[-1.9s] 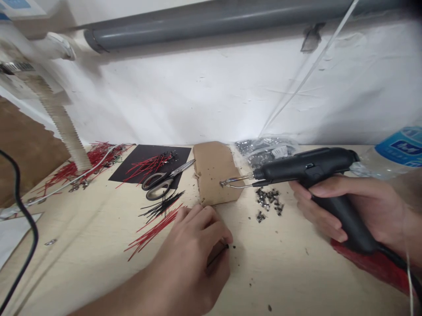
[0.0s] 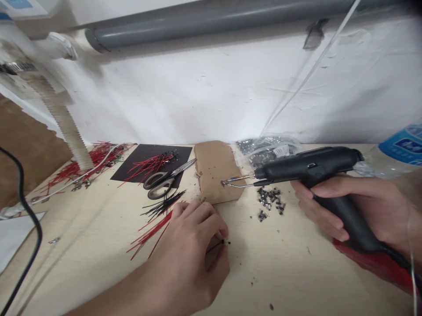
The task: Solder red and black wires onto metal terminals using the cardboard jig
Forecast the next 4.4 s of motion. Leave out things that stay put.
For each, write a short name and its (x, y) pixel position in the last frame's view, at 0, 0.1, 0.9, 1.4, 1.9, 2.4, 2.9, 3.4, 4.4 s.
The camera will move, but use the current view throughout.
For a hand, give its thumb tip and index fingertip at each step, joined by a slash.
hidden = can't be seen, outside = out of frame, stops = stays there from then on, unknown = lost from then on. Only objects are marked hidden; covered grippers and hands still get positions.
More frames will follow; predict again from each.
black soldering gun: (319, 170) (319, 170) (319, 170) (319, 171) (320, 170) (320, 170) (320, 170) (319, 169) (322, 161)
metal terminal with red and black wires: (222, 242) (222, 242) (217, 234) (215, 228) (209, 217) (203, 196) (200, 195) hidden hidden
left hand: (218, 250)/(225, 244) (217, 250)/(225, 244) (214, 236)/(221, 238) (210, 228)/(219, 232) (206, 211)/(215, 215) (204, 196)/(210, 196) (193, 195)/(195, 194) (176, 172)/(174, 175) (185, 181)/(179, 194)
right hand: (311, 189)/(307, 202) (310, 189)/(308, 202) (312, 189)/(310, 203) (311, 189)/(307, 202) (311, 188)/(309, 202) (309, 187)/(303, 200) (311, 187)/(304, 200) (311, 186)/(304, 198) (313, 179)/(306, 189)

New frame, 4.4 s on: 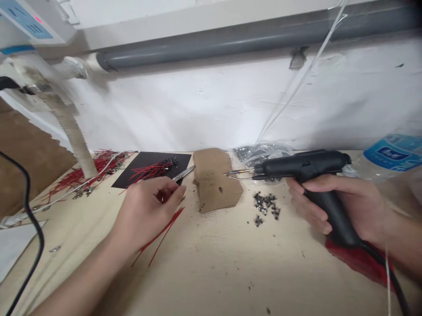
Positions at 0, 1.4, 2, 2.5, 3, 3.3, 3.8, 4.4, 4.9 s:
small metal terminal: hidden hidden (221, 199) (223, 196) (222, 200) (222, 204) (222, 209) (222, 207) (220, 201)
left hand: (185, 188)/(179, 200) (258, 230)/(259, 230) (213, 191)/(210, 207) (214, 189)/(219, 201) (221, 196)/(224, 207) (221, 206)/(228, 208) (219, 210)/(224, 211) (218, 207)/(222, 206) (217, 210)/(221, 197)

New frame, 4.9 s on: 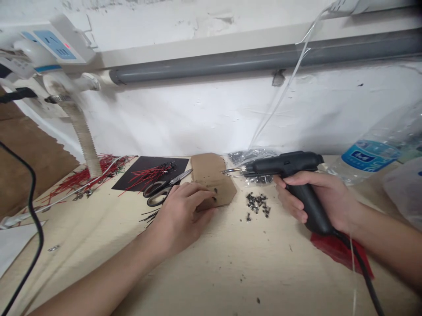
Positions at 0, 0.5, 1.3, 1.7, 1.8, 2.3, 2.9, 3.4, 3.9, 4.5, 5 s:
left hand: (212, 208)/(216, 196) (209, 207)/(216, 198) (207, 207)/(216, 195) (210, 206)/(218, 199) (211, 206)/(218, 203) (211, 206)/(217, 205) (211, 206)/(216, 203) (211, 207)/(217, 203) (196, 196)/(205, 192) (154, 202)/(153, 205) (157, 197)/(151, 207)

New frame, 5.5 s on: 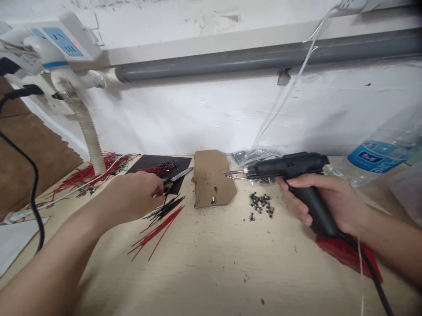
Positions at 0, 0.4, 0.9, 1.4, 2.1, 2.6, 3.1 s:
bunch of black wires: (164, 210) (164, 210) (168, 207) (169, 207) (171, 204) (173, 202) (174, 198)
left hand: (158, 196)/(155, 201) (158, 192)/(152, 197) (168, 205)/(164, 208) (163, 206)/(163, 208) (167, 203)/(162, 206) (164, 203)/(162, 208) (166, 200)/(166, 205)

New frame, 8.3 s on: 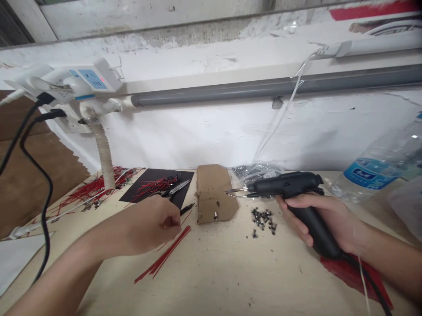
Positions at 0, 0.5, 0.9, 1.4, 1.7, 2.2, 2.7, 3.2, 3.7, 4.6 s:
single red wire: (183, 222) (198, 211) (205, 206) (198, 209) (201, 209) (199, 212) (197, 215) (198, 217) (194, 225) (194, 227)
left hand: (172, 229)/(164, 238) (205, 212)/(209, 214) (207, 207)/(212, 202) (198, 209)/(202, 208) (202, 212)/(205, 213) (201, 215)/(203, 212) (201, 215)/(205, 216) (202, 216)/(206, 217) (206, 218)/(211, 220) (205, 220)/(212, 222)
right hand: (284, 197)/(280, 209) (286, 205)/(285, 218) (282, 206)/(288, 225) (283, 206)/(290, 225) (284, 207)/(291, 225) (284, 208)/(294, 230) (285, 207)/(293, 228) (285, 206)/(293, 226) stops

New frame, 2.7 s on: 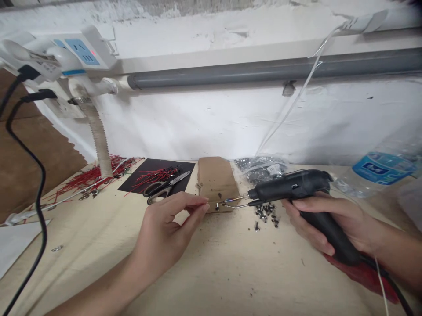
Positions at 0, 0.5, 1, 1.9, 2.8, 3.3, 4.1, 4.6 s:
single red wire: (199, 206) (200, 208) (196, 216) (195, 218) (194, 216) (197, 212) (193, 219) (193, 220)
left hand: (203, 207)/(207, 207) (204, 207)/(208, 209) (208, 210)/(214, 211) (207, 211)/(215, 213) (207, 210)/(213, 209) (206, 208)/(211, 209) (209, 211)/(213, 213) (210, 213)/(216, 214)

